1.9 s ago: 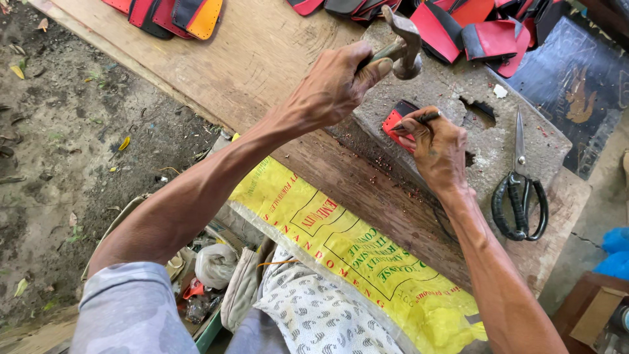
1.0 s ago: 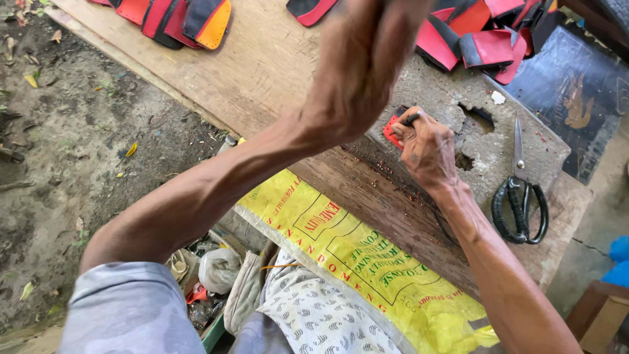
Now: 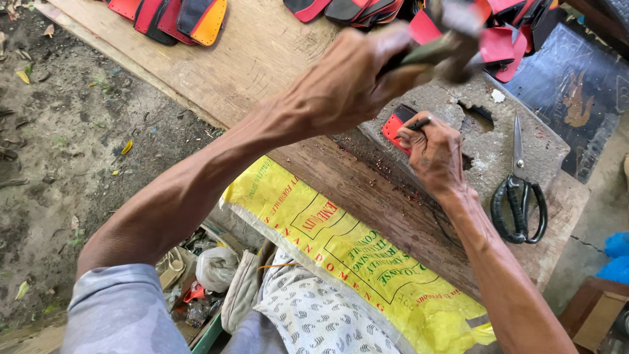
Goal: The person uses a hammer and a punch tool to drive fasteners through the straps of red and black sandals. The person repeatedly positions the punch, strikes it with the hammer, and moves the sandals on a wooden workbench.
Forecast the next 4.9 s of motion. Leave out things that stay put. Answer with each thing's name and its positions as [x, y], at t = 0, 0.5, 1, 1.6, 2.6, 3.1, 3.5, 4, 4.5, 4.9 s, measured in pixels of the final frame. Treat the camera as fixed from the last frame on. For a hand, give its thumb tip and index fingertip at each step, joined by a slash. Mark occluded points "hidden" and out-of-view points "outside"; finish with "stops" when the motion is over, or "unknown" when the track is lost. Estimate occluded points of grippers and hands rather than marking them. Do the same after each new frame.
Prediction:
metal hammer with dark handle: [425, 54] [403, 91] [415, 68] [416, 90] [431, 116] [376, 90] [385, 78] [385, 58] [404, 79] [423, 100]
thin metal punch: [416, 126] [421, 126] [427, 127] hidden hidden [473, 146] [460, 128] [422, 125] stops
red and black sandal strap piece: [398, 126] [394, 132] [402, 128] [400, 133] [410, 148] [415, 130] [408, 120] [400, 120] [397, 122] [404, 142]
left hand: [431, 72]/[412, 63] [402, 104]/[385, 109] [419, 86]/[394, 87] [415, 106]/[388, 105] [446, 105]/[434, 98] [377, 112]/[358, 108] [390, 113]/[372, 92] [388, 87]/[372, 76] [448, 42]/[415, 36] [421, 106]/[395, 107]
right hand: [402, 125]/[406, 130] [406, 130]/[411, 131] [414, 127]/[418, 132] [415, 129]/[419, 128] [420, 133]/[419, 135] [471, 137]/[467, 143] [454, 121]/[449, 125] [414, 122]/[413, 129] [405, 120]/[408, 128] [412, 125]/[414, 128]

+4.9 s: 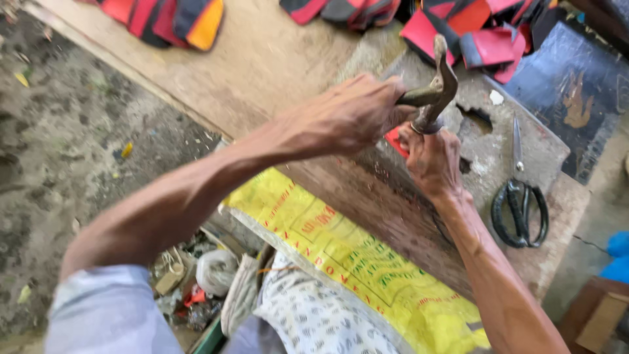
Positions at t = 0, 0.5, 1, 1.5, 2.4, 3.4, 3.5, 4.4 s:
metal hammer with dark handle: [413, 97] [400, 73] [423, 58] [448, 42] [394, 85] [429, 96] [412, 110] [365, 106]
thin metal punch: [414, 122] [419, 125] [419, 123] [413, 126] [427, 128] [424, 129] [424, 129] [429, 127]
red and black sandal strap piece: [397, 140] [393, 126] [396, 136] [397, 138] [398, 128] [400, 140] [401, 146] [407, 108]
left hand: [411, 104]/[386, 105] [403, 90]/[375, 85] [467, 59]/[448, 56] [432, 94]/[411, 97] [399, 103]/[378, 95] [441, 90]/[425, 85] [417, 120]/[392, 118] [364, 118]/[353, 111]
right hand: [404, 122]/[406, 125] [408, 122]/[411, 129] [406, 122]/[408, 130] [399, 127]/[404, 129] [417, 125]/[418, 132] [409, 131]/[413, 135] [417, 131]/[417, 134] [418, 121]/[416, 127]

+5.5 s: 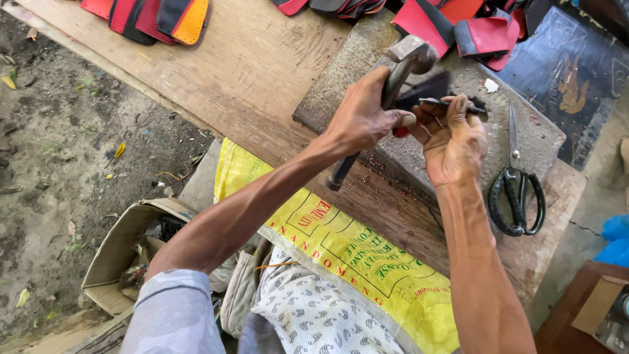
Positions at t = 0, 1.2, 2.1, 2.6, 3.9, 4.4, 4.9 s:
metal hammer with dark handle: [385, 98] [374, 95] [371, 61] [403, 103] [350, 86] [343, 79] [343, 79]
thin metal punch: [452, 105] [424, 132] [415, 126] hidden [459, 134] [486, 148] [491, 153]
red and black sandal strap piece: [418, 101] [404, 128] [400, 126] [390, 139] [416, 138] [430, 138] [365, 20]
left hand: [409, 120]/[388, 96] [372, 111]/[377, 100] [382, 90]/[357, 78] [413, 113]/[390, 99] [365, 82]/[374, 69] [400, 130]/[420, 92] [345, 48]/[346, 16]
right hand: [466, 97]/[447, 99] [415, 125]/[413, 129] [400, 125]/[401, 131] [394, 127]/[397, 126] [455, 120]/[448, 129] [481, 141]/[469, 140] [497, 145]/[484, 150]

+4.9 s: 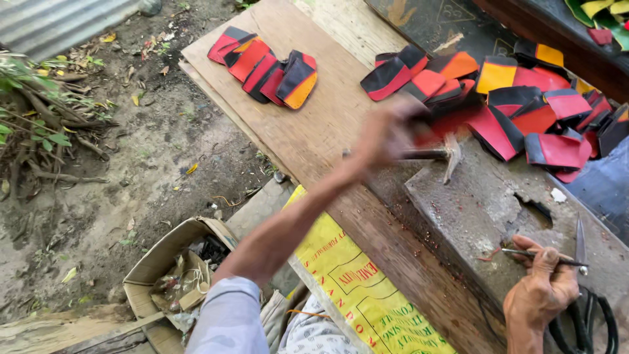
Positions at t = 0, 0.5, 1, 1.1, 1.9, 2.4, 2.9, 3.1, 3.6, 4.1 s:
thin metal punch: [544, 257] [545, 256] [536, 257] [531, 255] [528, 258] [528, 253] [547, 248] [557, 282] [533, 266] [517, 265]
red and black sandal strap piece: [442, 118] [310, 68] [280, 77] [276, 79] [320, 57] [324, 67] stops
crimson and black sandal strap piece: [387, 78] [387, 78] [387, 78] [387, 78] [387, 78] [387, 76] [501, 191] [501, 243] [489, 231] [476, 226]
stack of red, black and orange strap pieces: [263, 67] [263, 67] [253, 61] [248, 61] [293, 37] [294, 48] stops
left hand: [420, 133]/[427, 112] [306, 84]/[289, 65] [276, 96]/[231, 40] [270, 94]/[222, 37] [321, 46]/[276, 6] [382, 73]/[382, 55] [468, 181]/[480, 178] [489, 234]/[506, 240] [462, 233]/[476, 221] [447, 230]/[469, 216]
right hand: [550, 251]/[536, 252] [546, 254]/[534, 258] [537, 249]/[526, 256] [534, 248]/[524, 256] [528, 250]/[518, 258] [531, 244]/[519, 252] [557, 241]/[547, 235] [564, 272]/[553, 266] [534, 255]/[516, 249] [524, 257]/[505, 252]

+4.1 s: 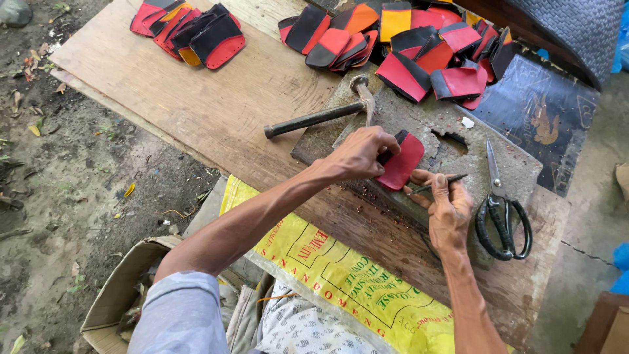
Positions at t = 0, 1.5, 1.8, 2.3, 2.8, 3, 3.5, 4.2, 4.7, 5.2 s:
thin metal punch: [438, 184] [451, 192] [444, 197] [437, 196] [440, 185] [448, 188] [441, 194] [441, 188] [442, 176] [433, 173]
crimson and black sandal strap piece: [399, 160] [426, 165] [407, 169] [400, 162] [401, 165] [409, 170] [404, 172] [405, 164] [406, 160] [406, 157]
left hand: [377, 172]/[392, 153] [414, 161]/[411, 159] [405, 158]/[405, 145] [405, 163]/[403, 149] [405, 167]/[405, 155] [402, 164]/[407, 154] [403, 154]/[396, 160] [400, 157]/[388, 134] [398, 172]/[405, 148] [388, 179]/[402, 146]
right hand: [441, 174]/[427, 175] [436, 187]/[437, 180] [421, 192]/[423, 187] [418, 188]/[414, 186] [410, 185]/[418, 182] [416, 188]/[421, 181] [412, 192]/[415, 189] [413, 188]/[418, 184] [416, 185]/[420, 177] [410, 181]/[418, 176]

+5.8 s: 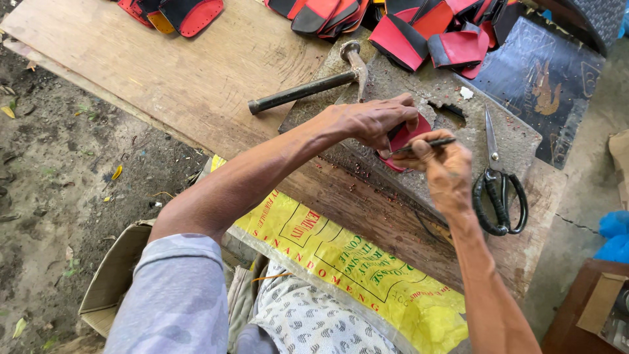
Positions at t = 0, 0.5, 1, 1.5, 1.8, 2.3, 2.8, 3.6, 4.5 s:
metal hammer with dark handle: [314, 87] [314, 87] [314, 87] [316, 83] [316, 71] [387, 77] [340, 56] [354, 106] [386, 105]
thin metal punch: [426, 147] [413, 145] [404, 144] [397, 144] [395, 142] [393, 136] [392, 137] [407, 137] [404, 140]
crimson and black sandal strap piece: [408, 137] [406, 133] [401, 133] [400, 132] [403, 132] [411, 125] [412, 126] [398, 135] [397, 144]
left hand: [384, 156]/[409, 129] [377, 153]/[410, 133] [344, 91]/[355, 79] [318, 85]/[319, 75] [320, 73]/[315, 73] [391, 105]/[376, 94] [393, 87]/[395, 73] [364, 122]/[347, 114] [395, 123]/[374, 113]
right hand: [418, 143]/[417, 145] [399, 147]/[397, 147] [389, 143]/[389, 146] [384, 143]/[385, 144] [380, 139]/[386, 142] [379, 135]/[386, 137] [381, 138]/[387, 140] [391, 138]/[396, 145] [390, 142]/[392, 145]

